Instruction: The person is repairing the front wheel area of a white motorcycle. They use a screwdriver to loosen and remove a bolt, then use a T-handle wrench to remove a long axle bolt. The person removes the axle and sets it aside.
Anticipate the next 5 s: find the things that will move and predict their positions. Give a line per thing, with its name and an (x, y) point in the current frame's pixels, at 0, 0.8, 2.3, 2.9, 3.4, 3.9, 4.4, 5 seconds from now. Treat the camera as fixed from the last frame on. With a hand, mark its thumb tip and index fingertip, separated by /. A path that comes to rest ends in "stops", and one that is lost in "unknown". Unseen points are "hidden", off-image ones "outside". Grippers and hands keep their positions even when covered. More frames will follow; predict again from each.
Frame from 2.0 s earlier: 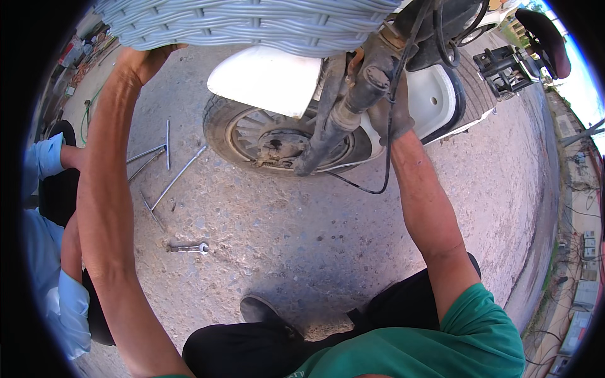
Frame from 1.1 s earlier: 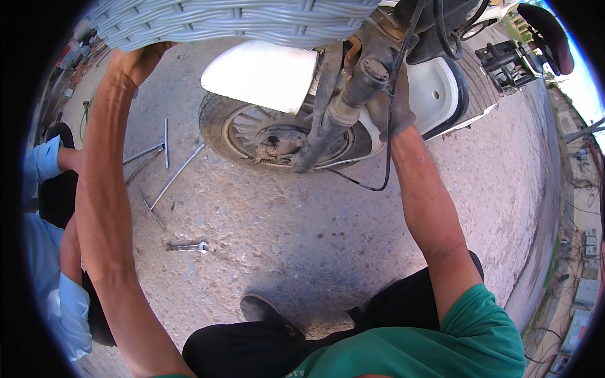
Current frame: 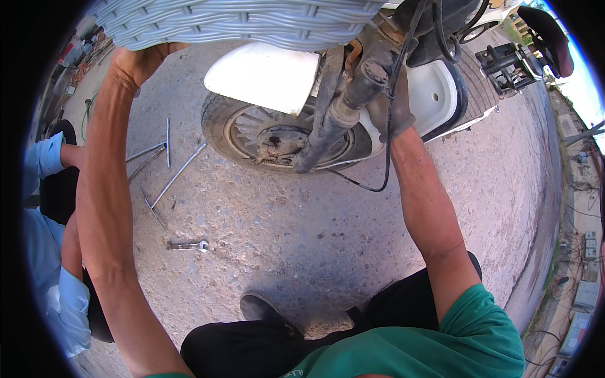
left hand: (157, 25)/(182, 16) (144, 19)/(161, 6) (165, 21)/(179, 8) (239, 89)/(274, 60) (247, 85)/(301, 53) (146, 19)/(167, 9) (146, 25)/(167, 11) (176, 30)/(179, 20)
right hand: (346, 72)/(353, 63) (351, 68)/(354, 56) (346, 70)/(352, 61) (354, 68)/(358, 61) (346, 68)/(352, 61) (359, 62)/(358, 56) (351, 72)/(355, 66) (347, 70)/(353, 62)

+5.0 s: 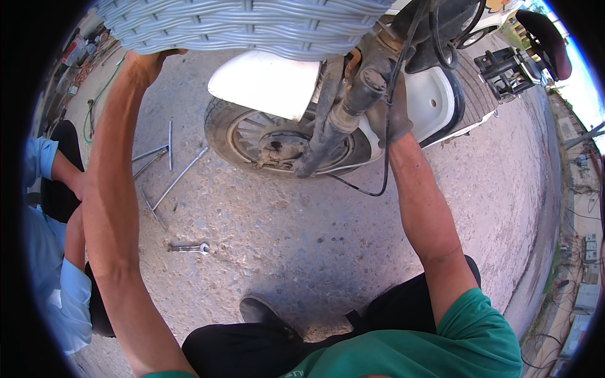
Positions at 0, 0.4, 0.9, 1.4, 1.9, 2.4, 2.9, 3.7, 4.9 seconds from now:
left hand: (180, 34)/(183, 24) (171, 30)/(185, 17) (179, 31)/(184, 24) (177, 35)/(178, 28) (171, 38)/(177, 24) (174, 34)/(181, 24) outside (184, 0)/(198, 6) (199, 6)/(211, 3)
right hand: (347, 76)/(353, 69) (356, 73)/(358, 68) (353, 75)/(354, 69) (348, 80)/(354, 75) (365, 66)/(352, 61) (347, 79)/(352, 71) (355, 65)/(349, 59) (377, 61)/(364, 50) (353, 76)/(354, 68)

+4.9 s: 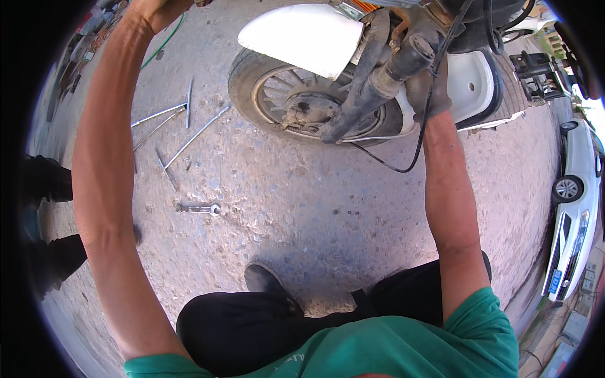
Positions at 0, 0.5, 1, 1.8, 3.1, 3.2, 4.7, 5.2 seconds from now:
right hand: (392, 47)/(394, 39) (382, 39)/(381, 47) (377, 37)/(375, 41) (394, 39)/(383, 37) (411, 41)/(399, 34) (414, 41)/(401, 34) (394, 50)/(397, 37) (401, 48)/(400, 31)

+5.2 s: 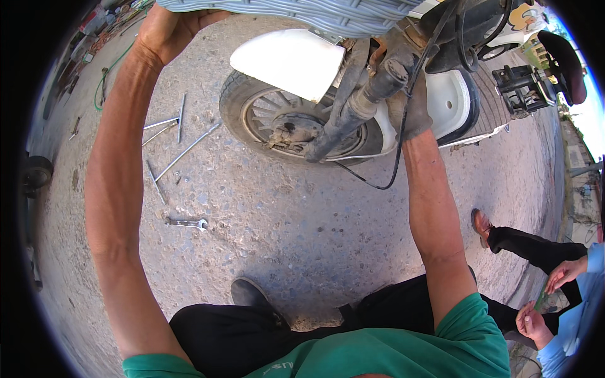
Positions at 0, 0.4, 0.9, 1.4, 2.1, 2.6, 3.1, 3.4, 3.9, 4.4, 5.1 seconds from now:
right hand: (382, 70)/(382, 54) (395, 63)/(383, 51) (390, 64)/(380, 52) (396, 62)/(376, 55) (390, 60)/(380, 56) (391, 60)/(373, 55) (380, 65)/(374, 55) (386, 62)/(374, 55) (396, 60)/(375, 53) (394, 59)/(374, 53) (378, 68)/(380, 54)

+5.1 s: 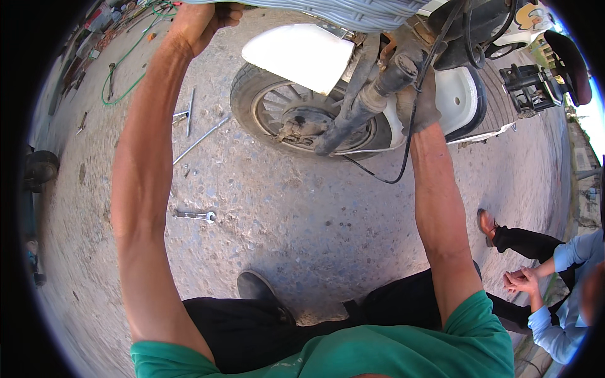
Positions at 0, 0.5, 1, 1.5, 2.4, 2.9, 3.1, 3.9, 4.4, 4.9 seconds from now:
yellow-handled screwdriver: hidden (243, 8) (248, 10) (252, 12) (259, 15) (247, 14) (230, 13) (210, 14) (196, 15) (209, 13)
left hand: outside (220, 10)/outside outside outside outside/(238, 13) (223, 1)/(233, 10) (216, 2)/(224, 11) outside/(208, 4) (194, 2)/(205, 13) (197, 4)/(209, 14)
right hand: (388, 64)/(390, 50) (388, 63)/(387, 49) (385, 64)/(387, 50) (388, 61)/(385, 51) (390, 61)/(383, 57) (409, 115)/(394, 116) (390, 174)/(378, 174) (420, 146)/(400, 138) (423, 94)/(410, 85) (410, 80)/(401, 68)

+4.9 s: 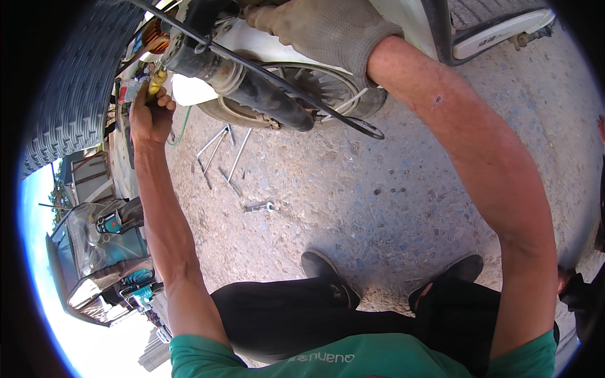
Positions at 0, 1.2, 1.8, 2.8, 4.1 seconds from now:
left hand: (144, 85)/(157, 83) (148, 84)/(160, 80) (148, 82)/(161, 79) (155, 78)/(168, 73) (156, 75)/(166, 76)
right hand: (255, 15)/(255, 8) (225, 18)/(244, 13) (230, 20)/(249, 8) (357, 60)/(352, 62) (377, 195)/(379, 189)

